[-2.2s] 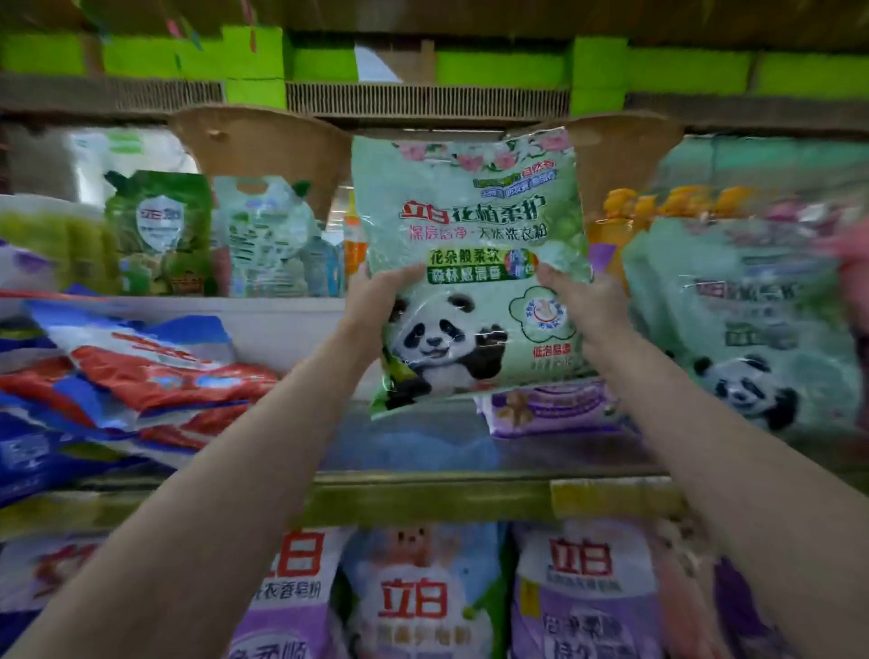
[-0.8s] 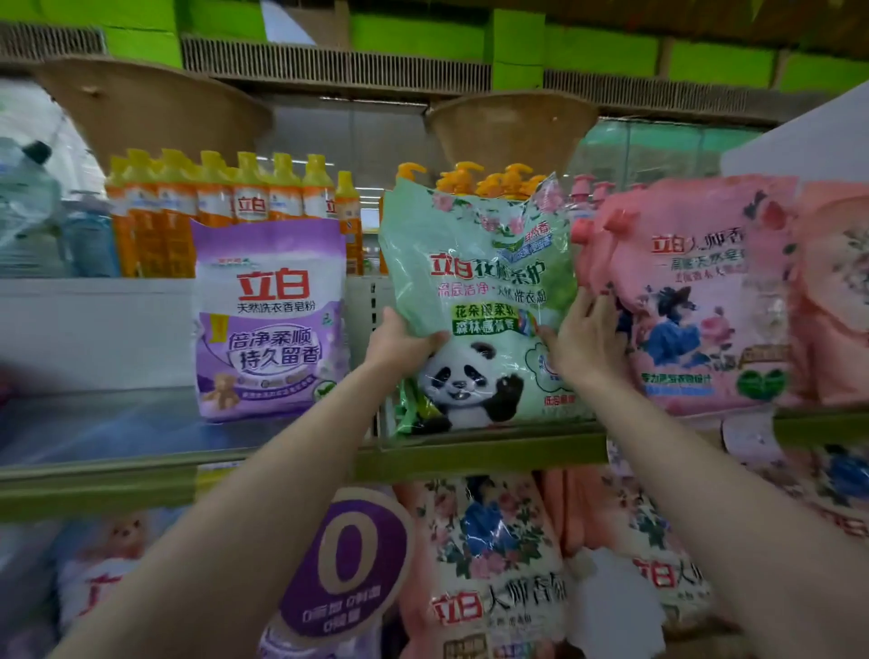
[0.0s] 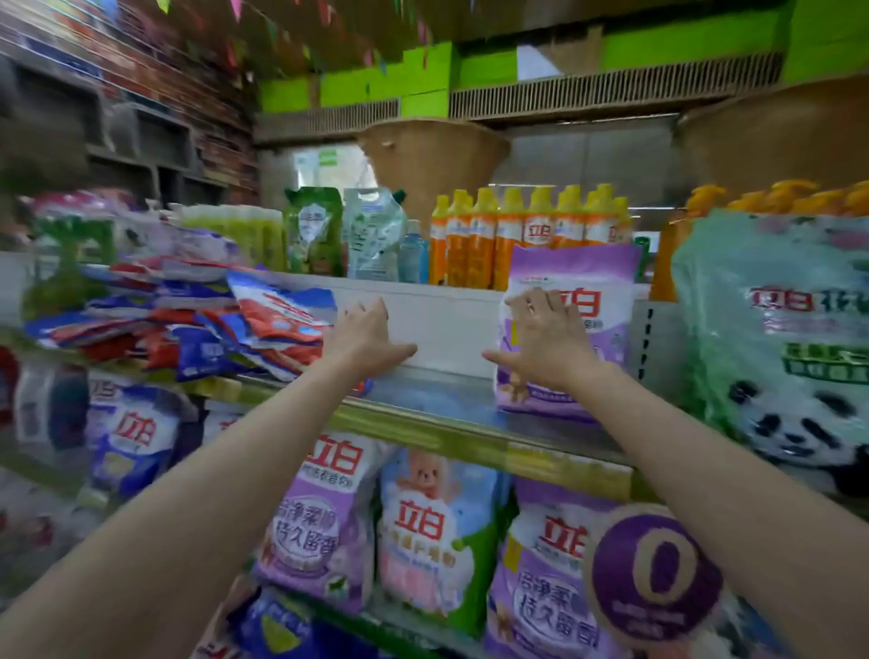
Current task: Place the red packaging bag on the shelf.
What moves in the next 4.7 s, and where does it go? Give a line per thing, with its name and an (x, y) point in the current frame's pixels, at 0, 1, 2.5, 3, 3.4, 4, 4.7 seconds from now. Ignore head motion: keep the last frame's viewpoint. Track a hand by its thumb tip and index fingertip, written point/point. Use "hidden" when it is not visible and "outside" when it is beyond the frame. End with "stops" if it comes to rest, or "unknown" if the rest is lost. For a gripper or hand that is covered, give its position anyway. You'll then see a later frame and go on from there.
red detergent bag: (278, 312) (265, 313) (426, 313) (419, 313) (400, 309) stops
red detergent bag: (299, 357) (299, 357) (299, 357) (299, 357) (299, 357) (293, 342) (321, 305)
left hand: (411, 344)/(375, 315) (266, 310)/(234, 322) (403, 319)/(403, 323) (403, 312)/(399, 325) (350, 293)/(344, 290) (276, 321)/(264, 311) (286, 246)/(290, 245)
right hand: (476, 348)/(507, 297) (298, 305)/(328, 310) (470, 341)/(472, 332) (468, 330)/(487, 305) (373, 328)/(387, 305) (311, 329)/(319, 309) (348, 293)/(353, 298)

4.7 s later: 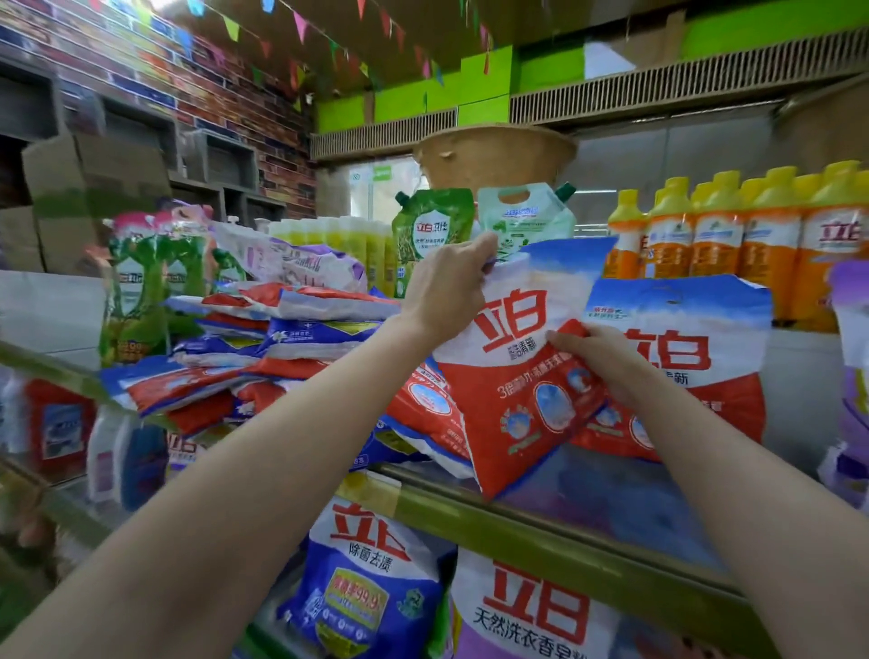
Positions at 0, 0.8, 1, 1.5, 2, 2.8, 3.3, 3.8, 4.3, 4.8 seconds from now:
red detergent bag: (523, 360) (654, 360) (652, 375) (652, 377) (658, 391) stops
purple detergent bag: (292, 264) (292, 264) (292, 264) (292, 264) (292, 264) (295, 259) (286, 253) (295, 201) (354, 206) (660, 252)
left hand: (468, 268)/(479, 267) (582, 394)/(576, 370) (587, 405)/(567, 380) (572, 391)/(554, 376) (457, 332)/(442, 316) (321, 271)/(300, 282) (318, 231)/(307, 264) (261, 239)/(266, 237) (302, 239)/(292, 247) (572, 320)/(572, 328)
right hand: (543, 336)/(543, 342) (724, 357)/(716, 372) (737, 371)/(731, 391) (737, 369)/(759, 353) (504, 341)/(527, 304) (335, 277)/(365, 238) (315, 248)/(336, 255) (349, 245)/(369, 256) (380, 253)/(392, 255) (716, 295)/(750, 293)

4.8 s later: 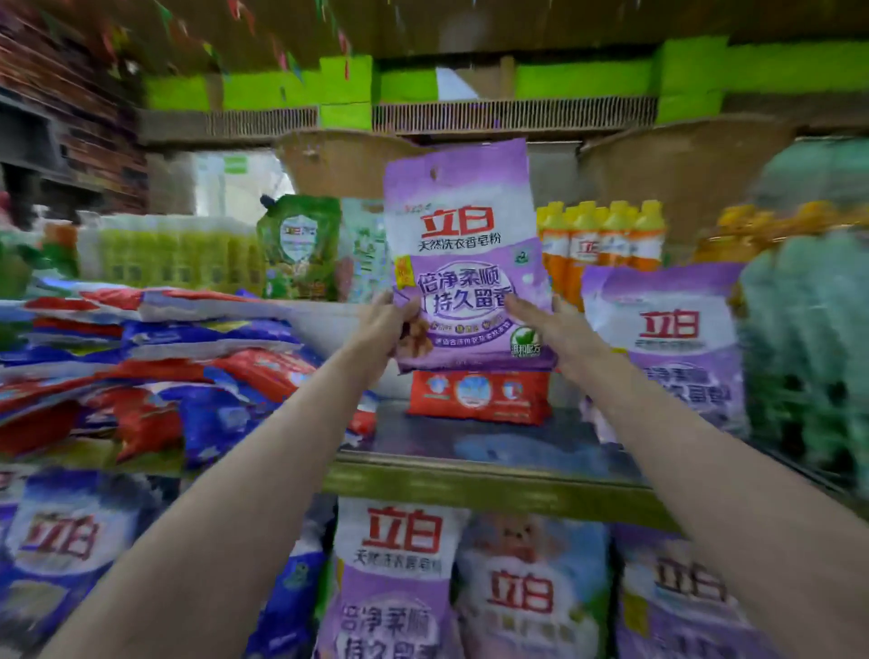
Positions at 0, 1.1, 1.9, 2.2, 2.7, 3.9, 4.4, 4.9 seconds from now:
purple detergent bag: (468, 258) (746, 371) (603, 351) stops
red detergent bag: (183, 303) (183, 303) (183, 303) (183, 303) (190, 302) (400, 287) (475, 345) (461, 351)
left hand: (420, 308)/(419, 313) (631, 398)/(611, 403) (316, 369)/(292, 359) (219, 325)/(183, 312) (164, 278)/(155, 290) (367, 350)/(356, 319) (425, 386)/(412, 369) (392, 371)/(384, 371)
right hand: (500, 286)/(528, 286) (733, 412)/(786, 372) (385, 370)/(394, 320) (313, 338)/(329, 297) (214, 329)/(219, 308) (448, 338)/(446, 329) (516, 397)/(523, 385) (500, 349)/(499, 306)

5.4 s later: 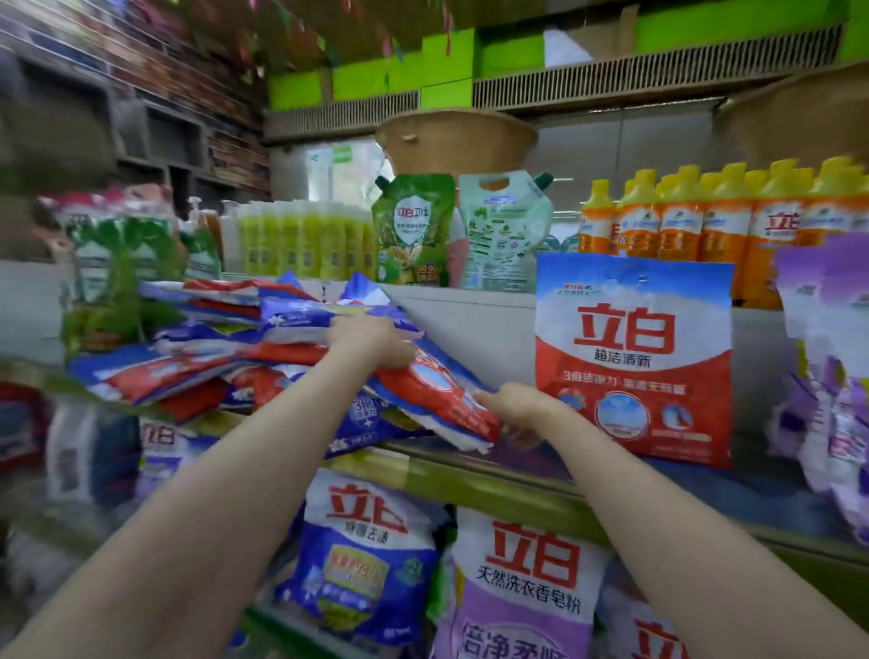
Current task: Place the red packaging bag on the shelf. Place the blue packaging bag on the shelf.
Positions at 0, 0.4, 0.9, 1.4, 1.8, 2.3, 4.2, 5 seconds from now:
red detergent bag: (434, 390) (433, 384) (512, 317) (642, 379) (632, 383) (642, 378) stops
blue detergent bag: (326, 312) (326, 312) (326, 312) (326, 312) (326, 312) (326, 312) (458, 317) (456, 331)
red detergent bag: (285, 353) (285, 353) (285, 353) (285, 353) (285, 353) (285, 353) (285, 353) (302, 337)
left hand: (405, 346)/(385, 338) (401, 352)/(378, 349) (476, 349)/(471, 342) (592, 400)/(575, 353) (562, 372)/(534, 366) (360, 349)/(359, 349) (426, 328)/(423, 330) (290, 316)/(291, 306)
right hand: (474, 389)/(496, 417) (470, 398)/(477, 401) (566, 298)/(576, 298) (728, 400)/(737, 388) (681, 349)/(679, 304) (443, 363)/(452, 340) (506, 359)/(522, 355) (373, 330)/(391, 328)

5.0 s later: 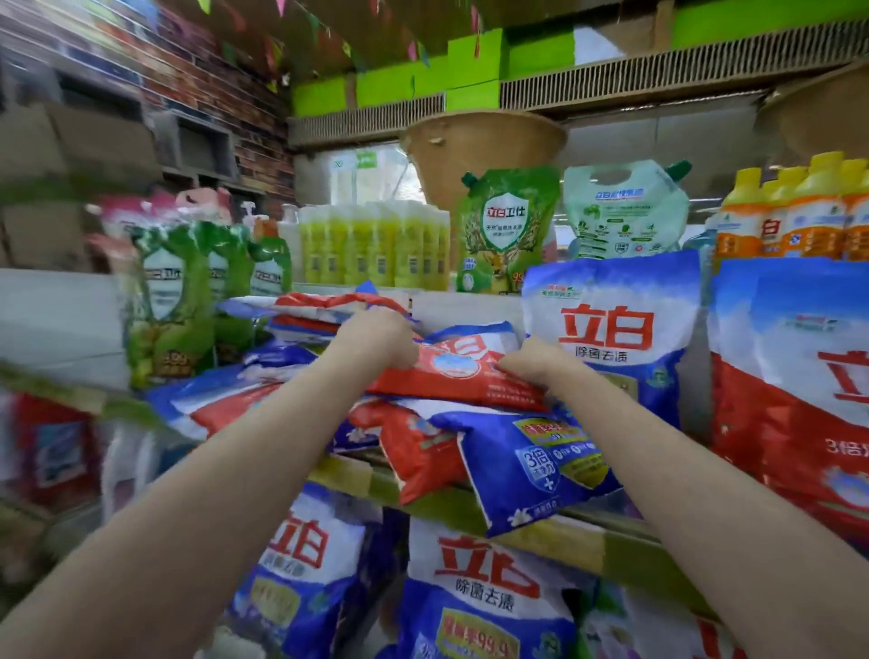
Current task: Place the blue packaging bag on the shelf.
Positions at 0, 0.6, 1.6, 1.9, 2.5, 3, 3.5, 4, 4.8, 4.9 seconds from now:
red detergent bag: (455, 370) (571, 313) outside outside stops
blue detergent bag: (536, 459) (536, 459) (536, 459) (536, 459) (535, 438) (573, 376) (624, 349) (600, 368) (606, 365) (606, 365)
red detergent bag: (312, 307) (312, 307) (312, 307) (312, 307) (312, 307) (312, 307) (312, 307) (312, 307) (331, 309) (325, 309)
left hand: (405, 337)/(398, 324) (489, 309)/(497, 308) (803, 380)/(762, 349) (659, 378)/(640, 350) (473, 393)/(435, 387) (503, 314)/(519, 283) (555, 353)/(562, 328) (535, 365)/(517, 361) (303, 324)/(312, 336) (300, 329)/(309, 333)
right hand: (502, 352)/(514, 349) (610, 281)/(612, 272) outside (808, 376)/(821, 309) (570, 413)/(583, 418) (612, 348)/(625, 349) (693, 357)/(706, 347) (639, 394)/(694, 359) (384, 288)/(379, 323) (375, 279)/(365, 319)

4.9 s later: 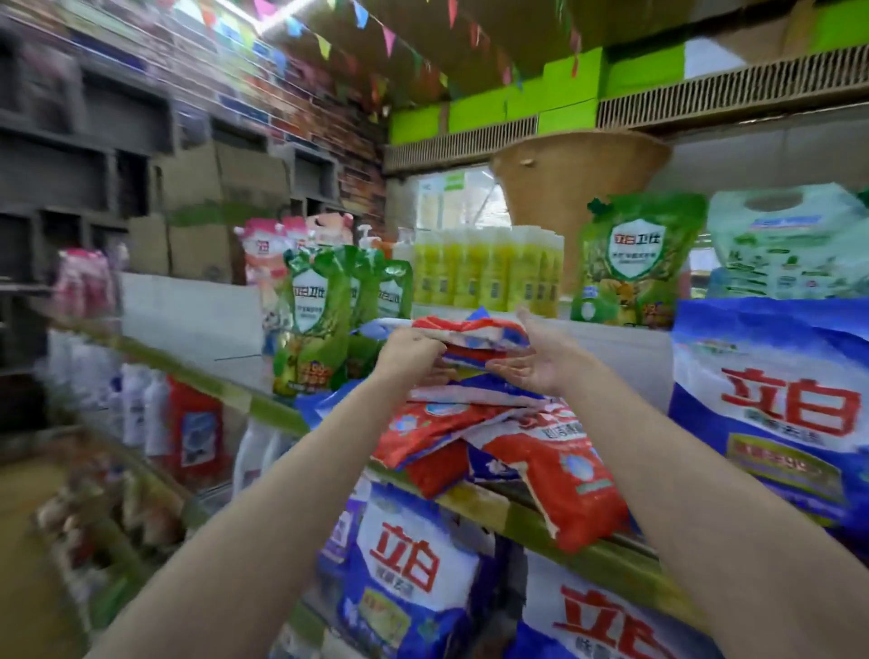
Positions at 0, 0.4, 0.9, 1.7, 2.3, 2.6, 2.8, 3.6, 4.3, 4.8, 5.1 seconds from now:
red detergent bag: (455, 333) (450, 337) (510, 313) outside outside outside hidden hidden hidden hidden hidden
red detergent bag: (563, 469) (563, 469) (563, 469) (563, 469) (563, 469) (563, 469) (563, 469) (563, 469) (587, 458) (667, 453) (695, 351)
left hand: (438, 353)/(447, 357) (461, 305)/(488, 342) (533, 332)/(524, 309) outside outside outside outside (696, 467)/(659, 447) (517, 441)/(512, 440) (573, 463)/(566, 455) (621, 371)/(571, 322)
right hand: (512, 307)/(497, 346) (496, 352)/(493, 346) (597, 403)/(586, 407) outside outside outside outside outside (617, 424)/(618, 430) (696, 373)/(693, 383) (761, 355)/(751, 336)

